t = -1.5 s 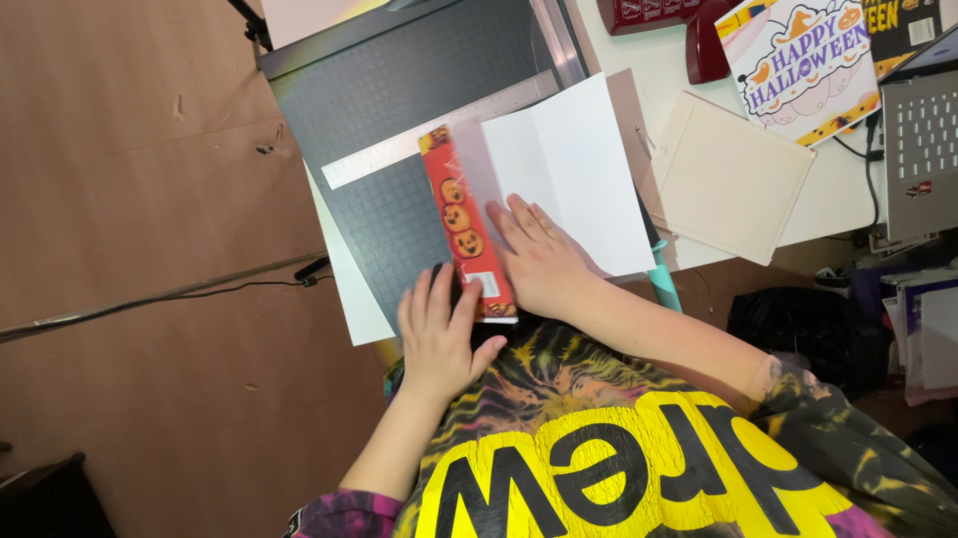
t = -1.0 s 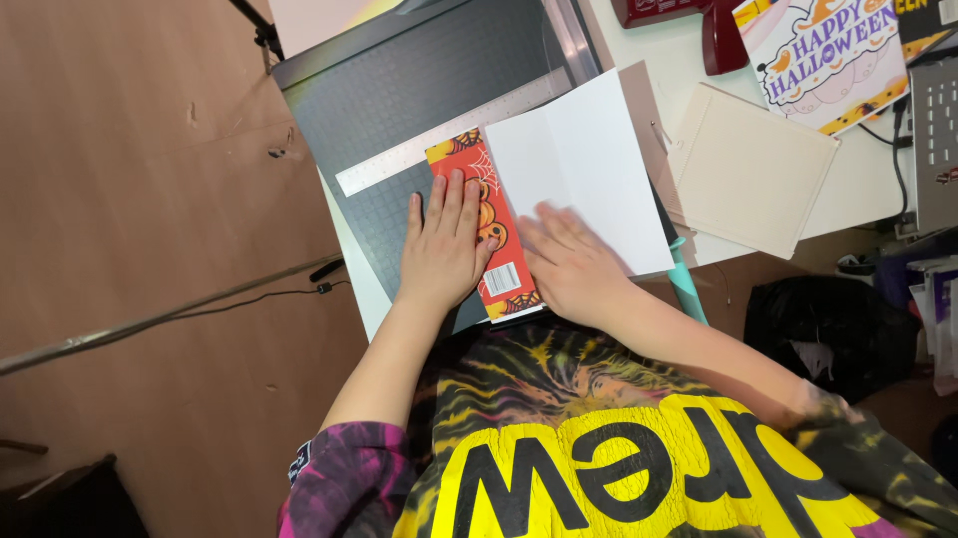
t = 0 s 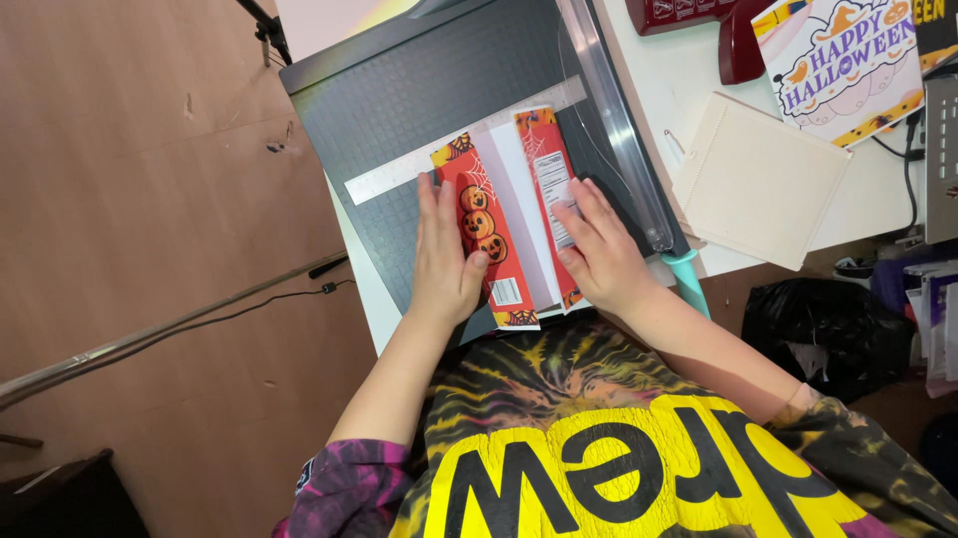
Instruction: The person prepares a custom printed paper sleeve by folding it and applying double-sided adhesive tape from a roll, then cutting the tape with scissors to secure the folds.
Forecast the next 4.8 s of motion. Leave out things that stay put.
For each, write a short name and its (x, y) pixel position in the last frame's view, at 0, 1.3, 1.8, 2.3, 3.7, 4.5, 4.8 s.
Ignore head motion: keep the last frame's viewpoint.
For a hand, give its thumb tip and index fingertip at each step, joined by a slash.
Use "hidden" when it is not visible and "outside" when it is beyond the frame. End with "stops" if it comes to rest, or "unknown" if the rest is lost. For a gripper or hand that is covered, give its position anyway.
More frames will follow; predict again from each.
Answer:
red Halloween printed paper sleeve: (512, 217) (519, 186) (520, 189) (532, 184) (518, 191) stops
left hand: (486, 254)/(451, 184) (526, 220)/(500, 165) (526, 220)/(498, 165) unknown
right hand: (559, 250)/(552, 207) (554, 228)/(545, 189) (552, 231)/(544, 190) (557, 229)/(552, 186) (546, 253)/(555, 200) (548, 290)/(537, 274) (546, 287)/(534, 270)

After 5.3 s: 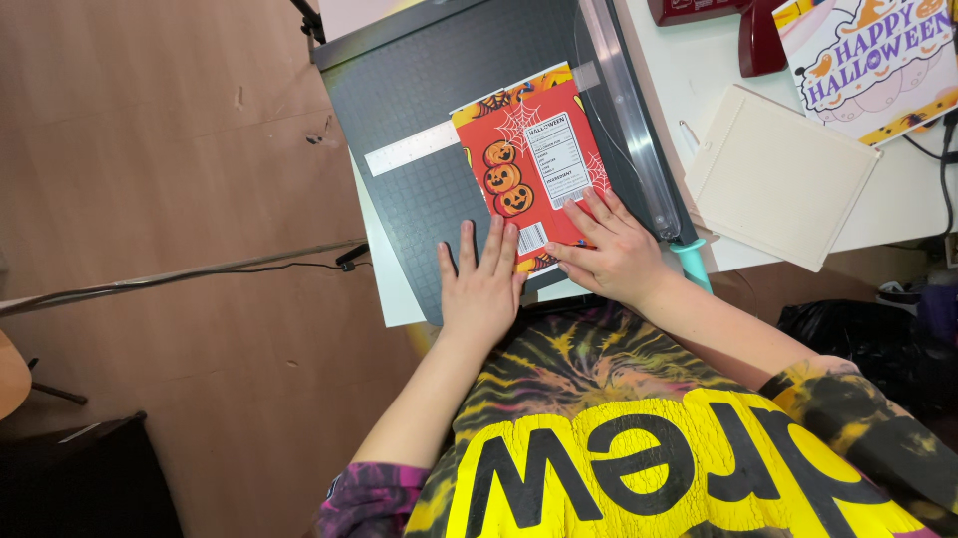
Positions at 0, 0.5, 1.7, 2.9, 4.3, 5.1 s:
red Halloween printed paper sleeve: (534, 169) (535, 172) (535, 171) (501, 222) (517, 203) (466, 201)
left hand: (520, 274)/(511, 225) (532, 202)/(525, 153) (545, 202)/(520, 146) (423, 237)/(493, 205) (494, 248)/(460, 200) (442, 259)/(400, 228)
right hand: (557, 262)/(546, 248) (557, 267)/(546, 250) (574, 258)/(566, 237) (513, 343)/(494, 294) (557, 279)/(544, 230) (549, 241)/(561, 195)

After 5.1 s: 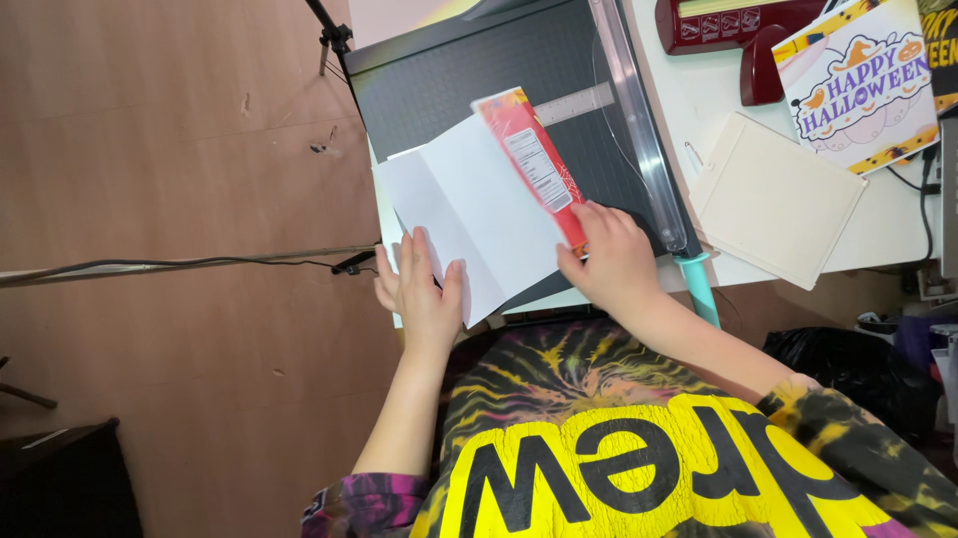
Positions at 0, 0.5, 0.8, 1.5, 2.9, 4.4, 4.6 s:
red Halloween printed paper sleeve: (482, 206) (497, 183) (504, 179) (495, 183) (500, 180) (509, 187) (512, 185)
left hand: (455, 262)/(415, 230) (440, 267)/(419, 219) (456, 254)/(445, 212) (526, 211)/(504, 162) (493, 277)/(449, 232) (557, 257)/(532, 201) (559, 254)/(534, 198)
right hand: (560, 250)/(574, 206) (612, 209)/(617, 170) (566, 227)/(552, 209) (531, 275)/(535, 216) (532, 280)/(535, 215) outside outside

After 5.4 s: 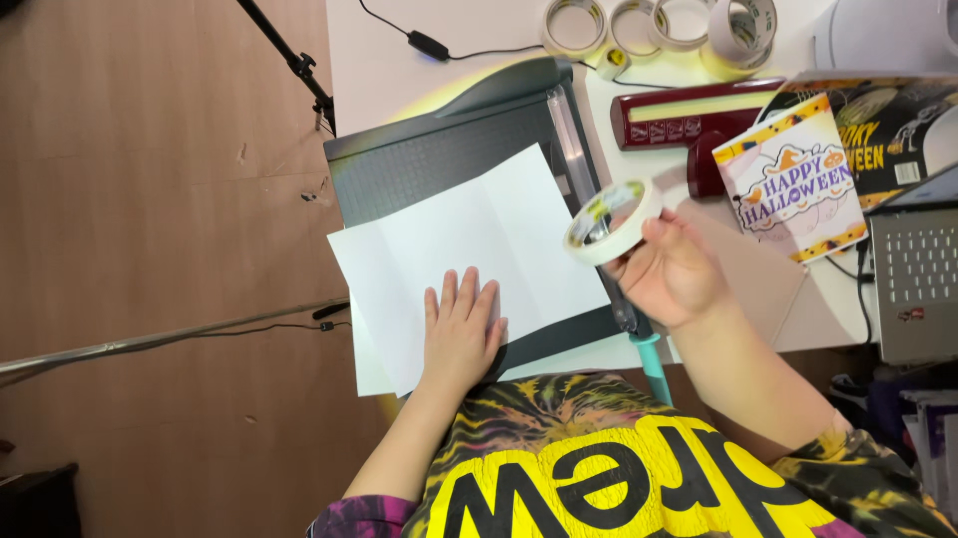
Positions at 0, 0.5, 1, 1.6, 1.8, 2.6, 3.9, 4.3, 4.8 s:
red Halloween printed paper sleeve: (467, 266) (490, 236) stops
roll of white double-sided tape: (614, 223) (524, 350) (519, 369) (517, 348) (520, 339) (518, 341) (519, 327) (521, 323) (532, 308)
left hand: (503, 321)/(493, 282) (466, 328)/(477, 304) (487, 376)/(484, 329) (495, 352)/(512, 337) (502, 357)/(509, 331) (468, 345)/(473, 320) (495, 335)/(487, 318) (503, 343)/(487, 322) (496, 330)/(490, 311)
right hand: (643, 215)/(635, 204) (579, 348)/(562, 343) (580, 353)/(562, 364) (543, 379)/(513, 335) (550, 353)/(519, 327) (556, 367)/(554, 356) (569, 313)/(536, 325) (541, 320)/(524, 331) (524, 339)/(516, 326)

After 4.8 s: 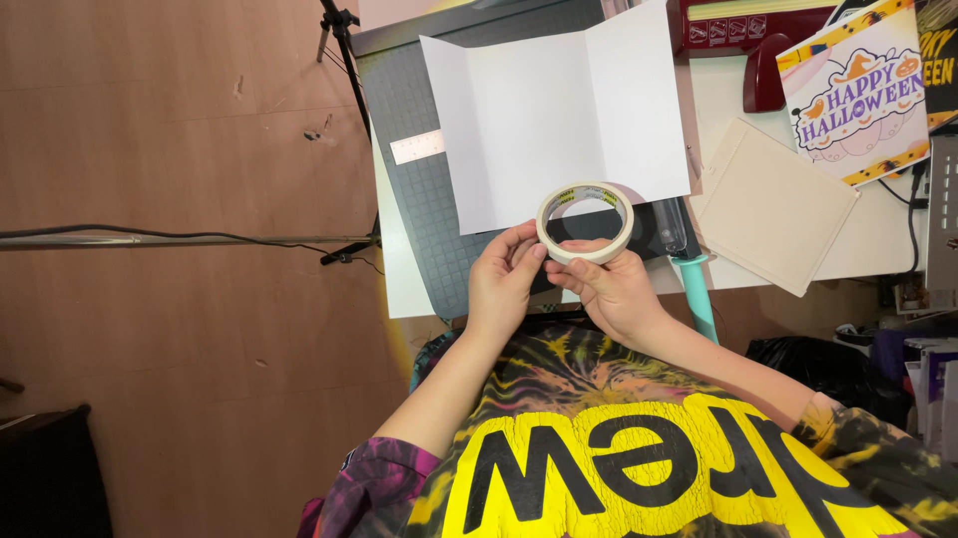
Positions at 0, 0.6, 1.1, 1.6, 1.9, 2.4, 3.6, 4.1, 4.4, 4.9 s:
red Halloween printed paper sleeve: (557, 126) (557, 126) (557, 126) (557, 126) (553, 123) (544, 122) (510, 140) stops
roll of white double-sided tape: (585, 223) (592, 222) (592, 227) (660, 197) (682, 193) (638, 177) (572, 210) (566, 212) (564, 212) (596, 214)
left hand: (541, 249)/(534, 231) (549, 253)/(544, 246) (542, 248)/(540, 240) (547, 233)/(542, 228) (500, 230)/(495, 192) (471, 205)/(453, 166) (477, 271)/(488, 253) (481, 268)/(492, 253) (486, 270)/(495, 251) (508, 286)/(513, 251)
right hand: (572, 259)/(562, 247) (569, 261)/(566, 244) (570, 264)/(568, 245) (607, 221)/(611, 205) (624, 207)/(639, 188) (578, 206)/(589, 188) (523, 241)/(526, 227) (521, 240)/(524, 229) (522, 240)/(522, 230) (534, 231)/(546, 219)

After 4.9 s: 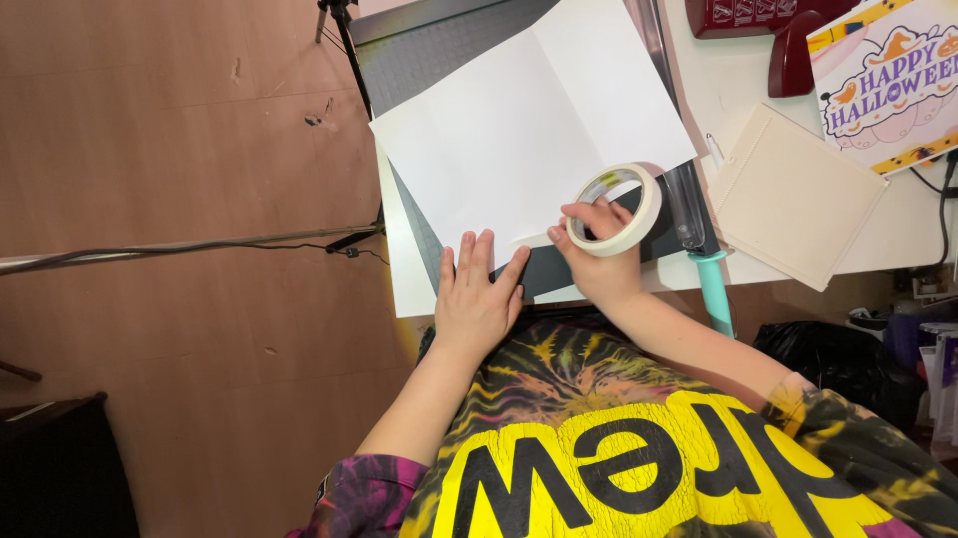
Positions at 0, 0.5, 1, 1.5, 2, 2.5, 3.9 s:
red Halloween printed paper sleeve: (531, 138) (528, 135) (526, 136) (527, 132) (532, 137) (531, 129) (566, 149)
roll of white double-sided tape: (614, 209) (645, 175) (664, 157) (662, 163) (652, 167) (648, 171) (592, 213)
left hand: (521, 284)/(526, 249) (512, 284)/(523, 250) (509, 285)/(523, 249) (511, 286)/(524, 249) (550, 276)/(553, 239) (585, 263)/(573, 213) (516, 282)/(516, 245)
right hand: (548, 228)/(561, 215) (582, 201)/(602, 170) (610, 188)/(619, 166) (612, 185)/(618, 172) (610, 181)/(613, 176) (613, 181)/(615, 179) (746, 195)/(768, 159)

